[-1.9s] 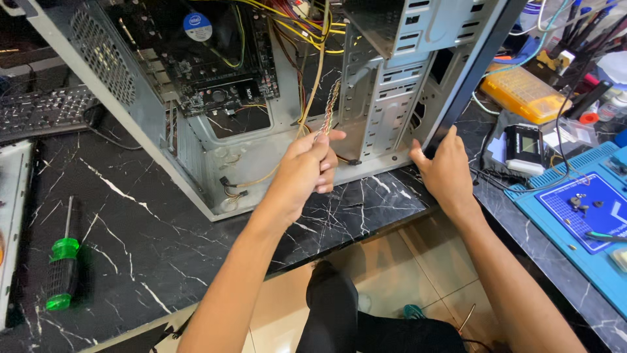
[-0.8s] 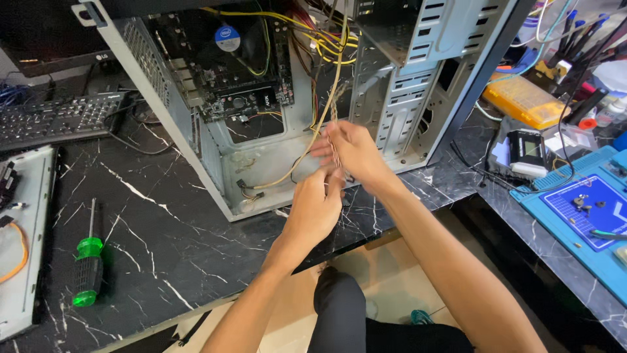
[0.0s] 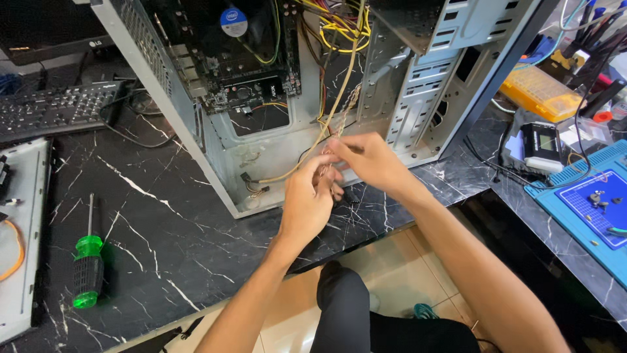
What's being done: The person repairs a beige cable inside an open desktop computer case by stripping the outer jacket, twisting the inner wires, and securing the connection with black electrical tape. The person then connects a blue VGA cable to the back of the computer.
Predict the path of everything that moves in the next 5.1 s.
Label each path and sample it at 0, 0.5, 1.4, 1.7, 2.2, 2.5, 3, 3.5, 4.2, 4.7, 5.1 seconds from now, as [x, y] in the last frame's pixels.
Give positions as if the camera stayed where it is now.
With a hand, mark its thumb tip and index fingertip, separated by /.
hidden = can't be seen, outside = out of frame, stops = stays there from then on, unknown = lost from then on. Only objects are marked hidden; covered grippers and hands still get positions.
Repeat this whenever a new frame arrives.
bundle of thin twisted multicolored wires with black connectors: [329, 162] [357, 170] [314, 111] [312, 116] [316, 120] [317, 122] [312, 121] [314, 120] [309, 112] [304, 107] [304, 107]
left hand: [331, 170]/[343, 164] [350, 170]/[364, 163] [303, 110]/[308, 97] [309, 120]/[301, 99] [310, 121]/[304, 102] [307, 119]/[299, 101] [302, 118]/[290, 103] [302, 121]/[292, 103] [294, 119]/[286, 109] [286, 110]/[281, 97] [285, 113]/[282, 99]
right hand: [323, 145]/[319, 159] [362, 177]/[347, 136] [313, 116]/[312, 132] [313, 126]/[312, 129] [311, 123]/[311, 127] [305, 129]/[308, 123] [303, 121]/[307, 119] [301, 120]/[305, 118] [297, 108]/[299, 110] [300, 104]/[296, 108] [301, 104]/[298, 109]

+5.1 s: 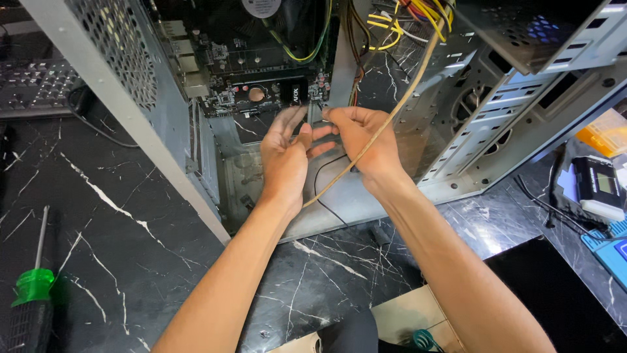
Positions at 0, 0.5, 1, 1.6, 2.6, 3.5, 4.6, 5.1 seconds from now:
bundle of thin twisted multicolored wires with black connectors: [331, 120] [332, 119] [332, 117] [332, 122] [330, 123] [332, 137] [331, 134] [336, 128]

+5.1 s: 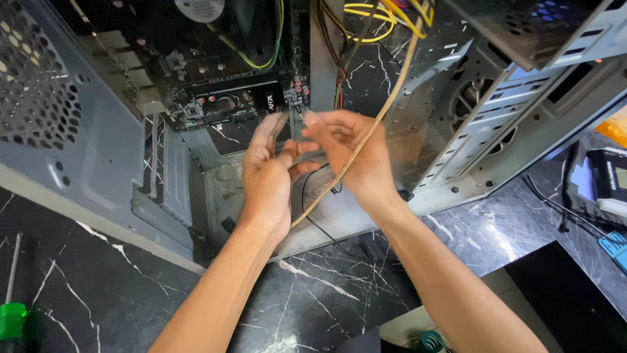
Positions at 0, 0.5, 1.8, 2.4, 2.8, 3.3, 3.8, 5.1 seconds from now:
bundle of thin twisted multicolored wires with black connectors: [315, 137] [320, 138] [328, 136] [353, 156] [340, 158] [330, 151] [319, 152] [315, 133]
left hand: [288, 144]/[282, 113] [306, 145]/[306, 126] [314, 144]/[314, 126] [345, 216]/[357, 192] [326, 154]/[334, 166] [319, 152]/[326, 161] [307, 138]/[300, 130] [295, 122]/[300, 120]
right hand: [306, 118]/[303, 119] [320, 144]/[321, 139] [331, 142]/[336, 127] [371, 119]/[374, 122] [347, 135]/[341, 126] [323, 157]/[323, 141] [326, 127]/[325, 124] [299, 132]/[297, 130]

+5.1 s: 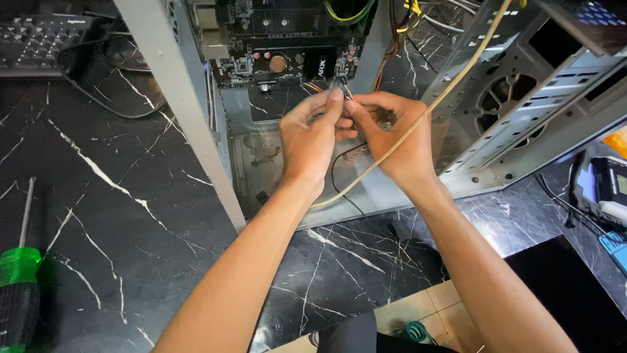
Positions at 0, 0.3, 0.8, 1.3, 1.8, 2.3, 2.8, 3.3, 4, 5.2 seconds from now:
bundle of thin twisted multicolored wires with black connectors: [358, 106] [357, 106] [360, 104] [364, 108] [364, 109] [365, 107] [366, 106] [369, 108] [371, 108] [375, 106]
left hand: [339, 92]/[339, 93] [339, 95]/[339, 90] [342, 90]/[340, 85] [341, 92]/[341, 85] [341, 94]/[338, 84] [341, 93]/[338, 84] [336, 96]/[334, 81] [330, 106]/[334, 83] [329, 107]/[333, 85] [330, 116]/[336, 84]
right hand: [345, 101]/[343, 99] [343, 103]/[348, 98] [340, 97]/[344, 96] [342, 94]/[343, 93] [344, 92]/[346, 95] [342, 90]/[345, 90] [348, 91]/[352, 90] [349, 91]/[353, 90] [350, 90]/[355, 89] [354, 85]/[357, 84]

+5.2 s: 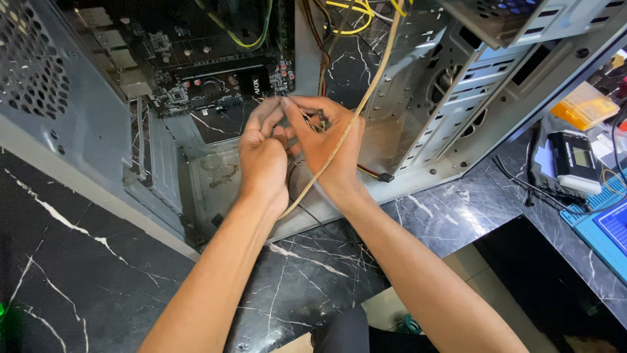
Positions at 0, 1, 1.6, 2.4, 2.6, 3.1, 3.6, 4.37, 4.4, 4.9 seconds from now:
bundle of thin twisted multicolored wires with black connectors: [309, 118] [316, 131] [315, 132] [301, 127] [299, 126] [300, 123] [301, 121] [297, 118] stops
left hand: [279, 129]/[280, 98] [309, 146]/[308, 129] [304, 129]/[310, 118] [279, 120]/[282, 112] [280, 116]/[279, 110] [278, 102]/[281, 103] stops
right hand: [284, 101]/[287, 99] [318, 146]/[328, 140] [316, 138]/[319, 131] [287, 124]/[288, 122] [288, 118]/[288, 116] [282, 111]/[281, 109] stops

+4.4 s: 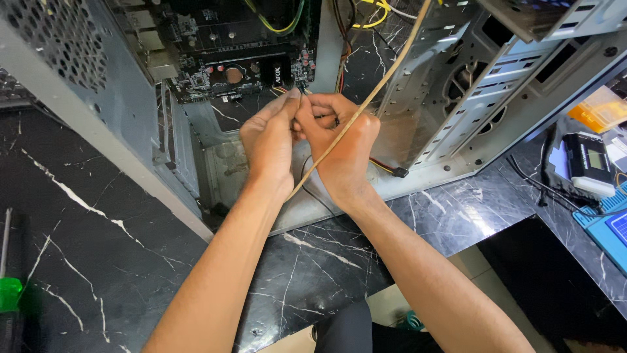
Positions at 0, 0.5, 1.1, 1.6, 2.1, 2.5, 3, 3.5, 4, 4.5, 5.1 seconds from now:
left hand: [298, 93]/[305, 95] [299, 94]/[301, 95] [298, 95]/[299, 95] [299, 95]/[299, 94] [300, 95]/[298, 93] [297, 96]/[297, 95] [299, 96]/[299, 94] [300, 93]/[300, 91] [288, 100]/[287, 91] [290, 92]/[289, 88] [285, 101]/[289, 89]
right hand: [296, 98]/[299, 100] [299, 97]/[301, 97] [299, 96]/[300, 98] [300, 96]/[302, 99] [300, 97]/[302, 99] [303, 98]/[304, 100] [300, 99]/[302, 101] [298, 96]/[299, 99] [298, 98]/[298, 97] [294, 103]/[299, 97] [288, 116]/[303, 110]

